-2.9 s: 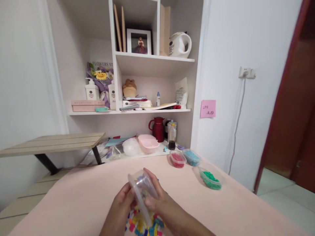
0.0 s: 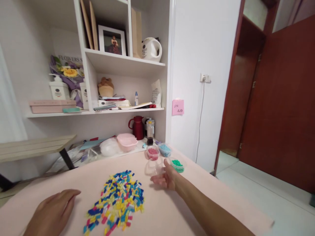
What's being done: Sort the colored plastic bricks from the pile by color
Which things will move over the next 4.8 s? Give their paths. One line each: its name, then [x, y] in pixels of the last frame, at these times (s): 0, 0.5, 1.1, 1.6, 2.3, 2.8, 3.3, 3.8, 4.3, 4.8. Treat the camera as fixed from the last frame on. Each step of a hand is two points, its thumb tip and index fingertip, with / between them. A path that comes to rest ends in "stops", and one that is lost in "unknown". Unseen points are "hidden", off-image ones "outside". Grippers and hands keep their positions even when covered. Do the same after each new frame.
clear rectangular plastic tub: [154, 168] [157, 171] [148, 168] [146, 167] [146, 167] [146, 167] [146, 167] [149, 169] stops
small teal brick: hidden hidden hidden hidden [142, 188] [148, 175] [152, 169] [155, 172] stops
left hand: [74, 200]/[79, 196] [76, 218]/[82, 208] [87, 220]/[91, 212] [87, 216]/[90, 212] [90, 217]/[94, 213] stops
right hand: [164, 160]/[157, 170] [162, 181]/[161, 165] [156, 173]/[155, 168] [153, 179]/[149, 176] [147, 193]/[141, 190] [149, 177]/[148, 174] [160, 169]/[156, 164] [160, 175]/[158, 173] [146, 189]/[142, 184] [144, 194]/[140, 195]

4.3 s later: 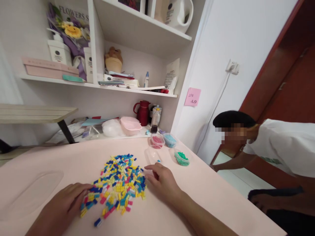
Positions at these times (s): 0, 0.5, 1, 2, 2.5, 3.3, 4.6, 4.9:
round clear plastic container: hidden hidden hidden [46, 176] [46, 176] [78, 165] [61, 163] [61, 163]
left hand: [88, 191]/[95, 190] [87, 192]/[94, 190] [87, 192]/[95, 190] [86, 193]/[94, 192] [88, 192]/[94, 189] [90, 145]/[90, 143] [121, 148]/[130, 135] [109, 163]/[119, 153]
right hand: [149, 176]/[145, 170] [146, 181]/[142, 181] [148, 176]/[143, 177] [146, 177]/[143, 172] [150, 174]/[145, 169] [148, 175]/[142, 176] [149, 178]/[142, 181] [152, 173]/[145, 173]

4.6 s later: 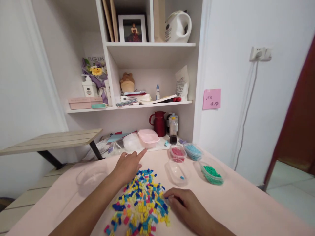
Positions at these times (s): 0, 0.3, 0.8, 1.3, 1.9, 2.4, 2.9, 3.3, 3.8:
small teal brick: hidden hidden hidden [164, 187] [181, 167] [179, 172] stops
left hand: [140, 164]/[147, 150] [130, 179]/[138, 168] [123, 202]/[130, 192] stops
right hand: [171, 198]/[164, 200] [173, 192]/[166, 191] [171, 196]/[165, 196] [164, 187]/[166, 192] [183, 166]/[183, 170] [185, 165]/[182, 164] [166, 195]/[159, 198] [171, 193]/[162, 192] [169, 198]/[159, 195]

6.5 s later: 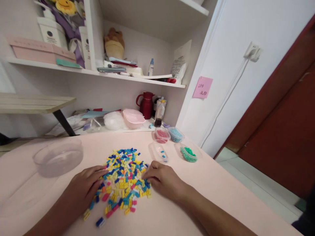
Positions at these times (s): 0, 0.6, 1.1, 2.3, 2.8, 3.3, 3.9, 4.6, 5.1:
small teal brick: hidden hidden hidden hidden [143, 183] [143, 186] [168, 145] hidden hidden
right hand: [151, 180]/[141, 180] [164, 156]/[162, 155] [157, 168]/[151, 168] [147, 181]/[144, 180] [143, 186]/[140, 184] [144, 190]/[141, 187] [169, 148]/[168, 144] [149, 177]/[143, 179] [151, 175]/[144, 179]

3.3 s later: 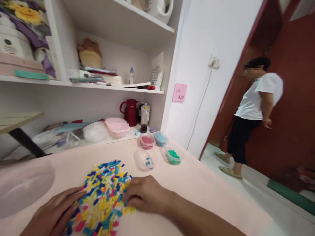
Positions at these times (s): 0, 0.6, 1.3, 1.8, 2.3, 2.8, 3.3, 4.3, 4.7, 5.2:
small teal brick: [125, 203] [150, 153] hidden hidden hidden hidden hidden hidden hidden hidden
small teal brick: hidden hidden hidden hidden hidden [144, 161] [150, 166] hidden hidden hidden
small teal brick: hidden hidden hidden hidden hidden hidden hidden hidden [123, 205] [139, 168]
right hand: [125, 208]/[123, 204] [151, 155]/[150, 151] [132, 191]/[125, 195] [134, 188]/[127, 194] [133, 188]/[126, 196] [146, 161]/[143, 163] [153, 154]/[151, 149] [127, 199]/[124, 202] [124, 206]/[124, 207] [141, 168]/[139, 169]

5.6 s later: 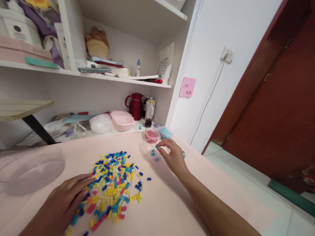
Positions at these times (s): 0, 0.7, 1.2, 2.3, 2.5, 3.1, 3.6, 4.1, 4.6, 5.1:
small teal brick: hidden hidden hidden hidden hidden hidden hidden [132, 177] [138, 172] hidden
right hand: [159, 148]/[157, 146] [134, 185]/[128, 169] [142, 173]/[135, 173] [140, 177]/[135, 178] [140, 179]/[137, 179] [154, 154]/[153, 155] [155, 152]/[152, 151] [136, 177]/[128, 176] [142, 171]/[140, 172] [158, 149]/[154, 143]

